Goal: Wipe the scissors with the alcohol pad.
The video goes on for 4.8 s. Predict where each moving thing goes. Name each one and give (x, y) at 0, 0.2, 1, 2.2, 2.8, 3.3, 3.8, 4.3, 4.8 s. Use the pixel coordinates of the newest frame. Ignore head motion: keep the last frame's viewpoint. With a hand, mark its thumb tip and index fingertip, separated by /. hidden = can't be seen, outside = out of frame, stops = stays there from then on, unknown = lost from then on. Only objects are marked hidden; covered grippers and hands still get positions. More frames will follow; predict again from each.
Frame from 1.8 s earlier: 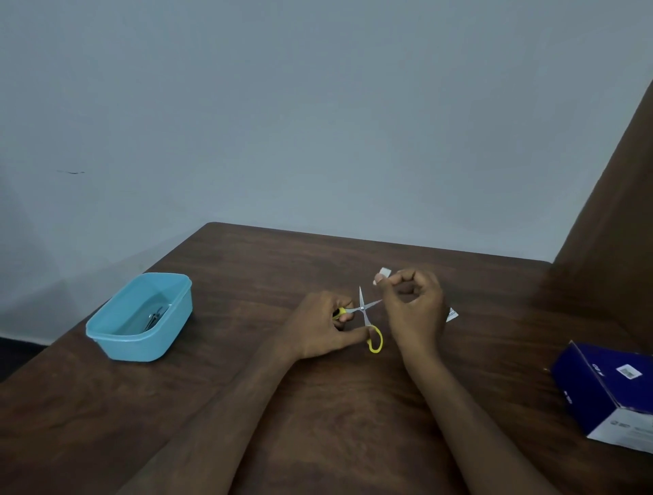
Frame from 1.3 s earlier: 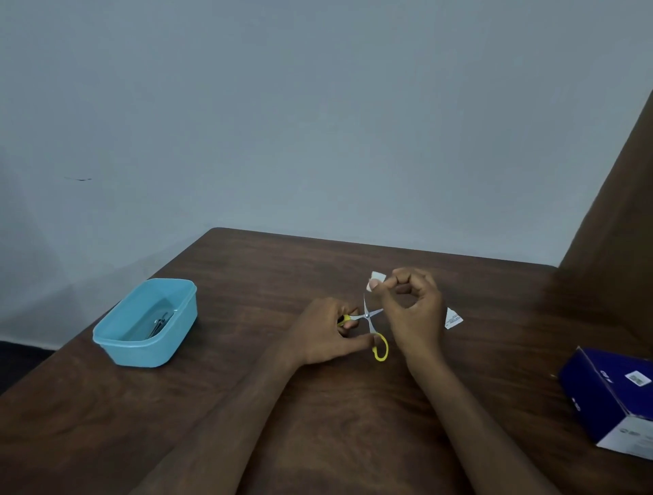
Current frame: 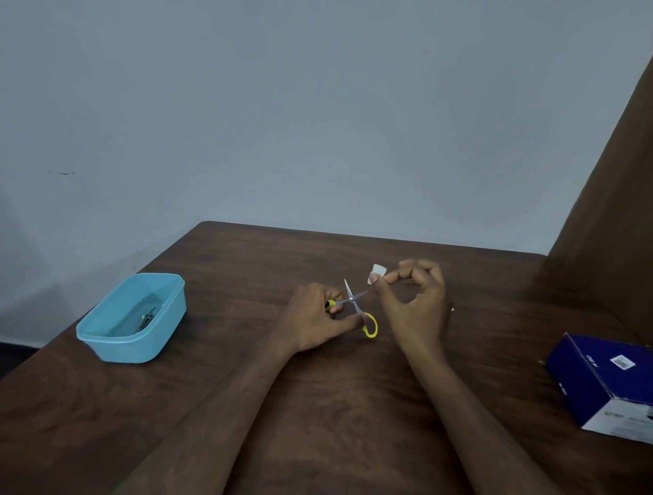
small yellow-handled scissors: (354, 303) (344, 303) (355, 307) (354, 304) (354, 305) (358, 310) (340, 280) (356, 286) (341, 280)
white alcohol pad: (377, 272) (351, 296) (353, 276) (363, 290) (392, 274) (362, 271) (380, 281) (374, 270) (359, 278)
left hand: (365, 315)/(324, 314) (363, 317)/(324, 314) (366, 322)/(326, 317) (367, 316)/(335, 319) (368, 317)/(320, 313) (369, 325)/(321, 317) (344, 294)/(338, 296) (352, 293)/(349, 307) (338, 290)/(347, 284)
right hand: (375, 278)/(387, 285) (347, 298)/(359, 300) (349, 282)/(361, 286) (360, 296)/(373, 299) (386, 279)/(397, 286) (357, 274)/(369, 282) (378, 277)/(379, 291) (372, 271)/(376, 284) (356, 280)/(368, 279)

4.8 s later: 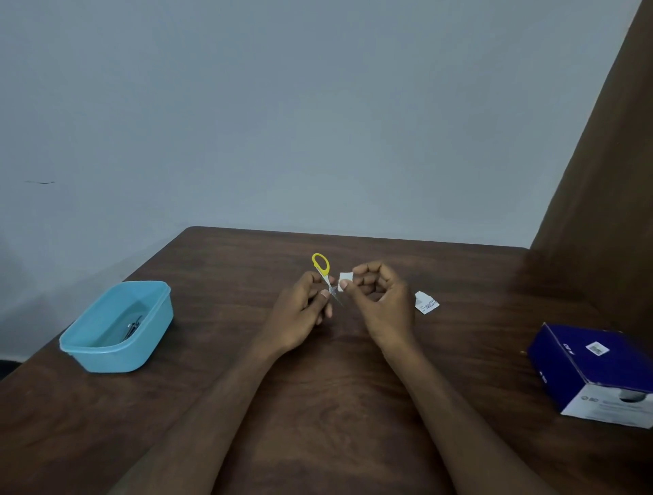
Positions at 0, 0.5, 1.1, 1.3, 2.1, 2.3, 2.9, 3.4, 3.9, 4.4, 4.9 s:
small yellow-handled scissors: (328, 281) (326, 283) (327, 275) (326, 275) (324, 274) (323, 275) (325, 276) (336, 283) (342, 287) stops
white alcohol pad: (345, 279) (355, 275) (336, 287) (337, 287) (340, 294) (347, 280) (348, 276) (352, 272) (380, 253) (355, 272) (347, 276)
left hand: (325, 291)/(333, 285) (321, 290)/(326, 291) (324, 284)/(331, 283) (323, 282)/(329, 281) (321, 277)/(326, 277) (323, 280)/(328, 280) (326, 281)/(329, 280) (296, 250)/(344, 287) (331, 279)/(355, 282) (329, 277)/(341, 273) (331, 279)/(348, 281)
right hand: (341, 280)/(354, 279) (355, 274)/(364, 280) (337, 289)/(344, 291) (337, 289)/(342, 288) (338, 290)/(347, 295) (348, 280)/(356, 285) (344, 281)/(352, 287) (347, 280)/(359, 281) (378, 256)/(386, 262) (356, 271)/(363, 275) (349, 287)/(343, 280)

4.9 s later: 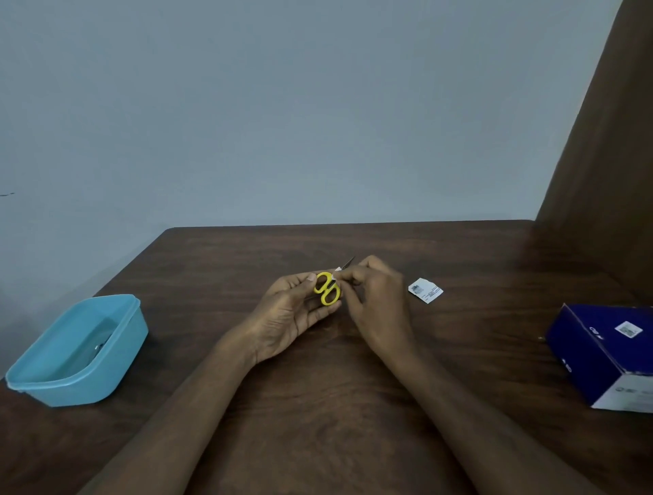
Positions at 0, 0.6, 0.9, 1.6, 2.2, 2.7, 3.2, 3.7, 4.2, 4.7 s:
small yellow-handled scissors: (332, 284) (334, 288) (331, 285) (330, 284) (336, 280) (333, 281) (331, 275) (342, 282) (328, 266) (328, 271)
white alcohol pad: (339, 269) (342, 270) (337, 271) (330, 271) (337, 267) (329, 276) (352, 269) (352, 263) (325, 280) (329, 264)
left hand: (320, 276)/(340, 275) (323, 281)/(342, 280) (323, 281)/(341, 277) (322, 280)/(341, 273) (326, 280)/(344, 270) (327, 280)/(343, 270) (323, 278)/(334, 266) (332, 287)/(347, 273) (321, 268)/(335, 257) (321, 268)/(336, 258)
right hand: (342, 282)/(335, 275) (347, 273)/(344, 266) (347, 282)/(339, 261) (338, 278)/(335, 272) (346, 272)/(342, 264) (340, 275)/(336, 271) (353, 272)/(362, 264) (352, 263)/(355, 268) (328, 279)/(328, 281) (332, 273)/(331, 273)

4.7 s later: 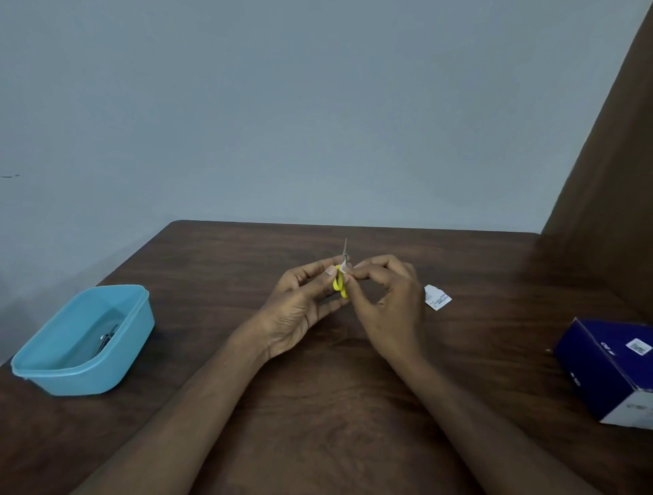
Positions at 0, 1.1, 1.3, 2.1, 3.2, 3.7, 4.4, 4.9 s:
small yellow-handled scissors: (341, 274) (364, 292) (356, 283) (355, 274) (356, 282) stops
white alcohol pad: (344, 266) (366, 269) (361, 271) (386, 255) (352, 273) (381, 255) (370, 263) (363, 276)
left hand: (335, 270)/(349, 261) (352, 304)/(355, 301) (346, 295)/(348, 300) (342, 295)/(353, 294) (348, 295)/(347, 307) (348, 291)/(349, 299) (347, 296)/(346, 301) (343, 295)/(343, 299)
right hand: (346, 275)/(345, 275) (376, 267)/(373, 266) (369, 269)/(366, 269) (384, 260)/(391, 247) (358, 277)/(358, 276) (387, 259)/(391, 247) (368, 270)/(370, 274) (365, 273)/(357, 278)

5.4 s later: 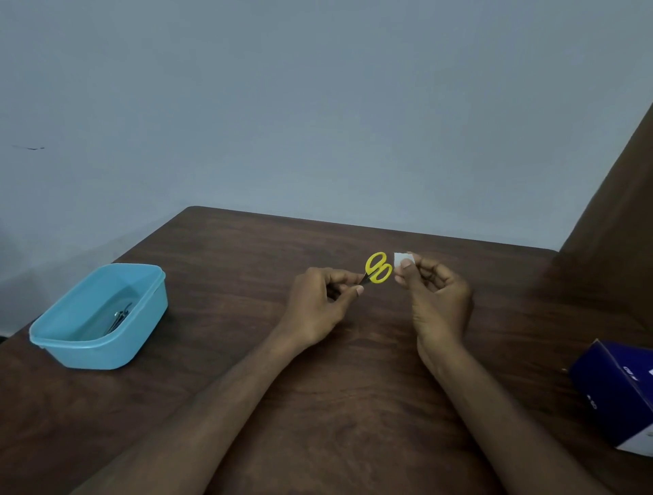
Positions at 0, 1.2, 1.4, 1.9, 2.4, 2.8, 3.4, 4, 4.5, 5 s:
small yellow-handled scissors: (374, 272) (366, 266) (367, 264) (368, 267) (360, 276) (370, 279) (364, 271) (363, 264) (361, 265) (367, 269)
white alcohol pad: (402, 260) (399, 262) (389, 262) (367, 259) (395, 257) (373, 269) (388, 264) (383, 259) (361, 281) (371, 281)
left hand: (357, 287)/(363, 274) (352, 279)/(349, 277) (350, 273)/(344, 275) (353, 279)/(350, 278) (349, 281)/(348, 285) (353, 286)/(352, 288) (350, 279)/(351, 282) (349, 273)/(353, 276) stops
right hand: (405, 260)/(409, 258) (395, 267)/(399, 272) (386, 267)/(386, 275) (379, 269)/(371, 267) (404, 267)/(400, 257) (386, 273)/(385, 271) (397, 261)/(392, 268) (389, 266)/(394, 271) (373, 281)/(374, 279) (372, 279)/(374, 281)

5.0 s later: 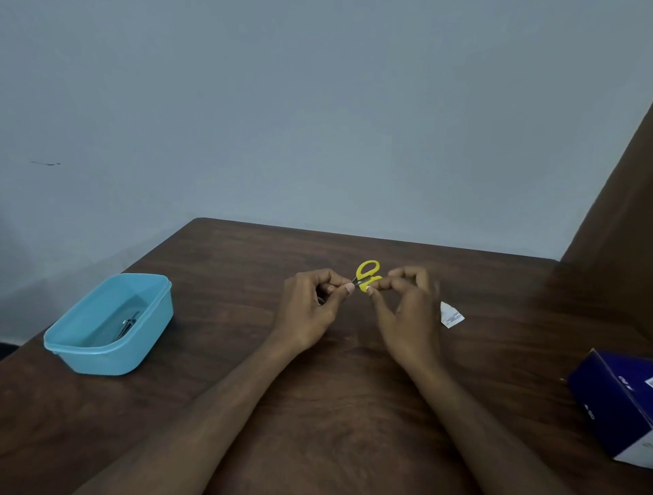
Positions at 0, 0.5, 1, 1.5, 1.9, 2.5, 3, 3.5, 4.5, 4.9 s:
small yellow-handled scissors: (365, 278) (361, 272) (361, 272) (363, 281) (359, 278) (365, 284) (369, 289) (368, 291) (365, 272) (365, 273)
white alcohol pad: (369, 290) (381, 268) (373, 270) (373, 281) (361, 288) (360, 284) (384, 264) (365, 279) (369, 288) (372, 290)
left hand: (349, 283)/(353, 286) (348, 278)/(350, 282) (347, 279)/(348, 284) (349, 285)/(351, 290) (351, 287)/(352, 294) (355, 291)/(354, 297) (357, 293)/(355, 299) (357, 296)/(357, 301) (352, 282)/(352, 283) (353, 283)/(353, 286)
right hand: (370, 288)/(372, 289) (386, 273)/(389, 276) (380, 272)/(379, 269) (380, 287)/(384, 288) (372, 295)/(374, 295) (365, 289)/(365, 287) (397, 268)/(396, 275) (373, 279)/(377, 281) (373, 290)/(376, 288) (379, 286)/(384, 286)

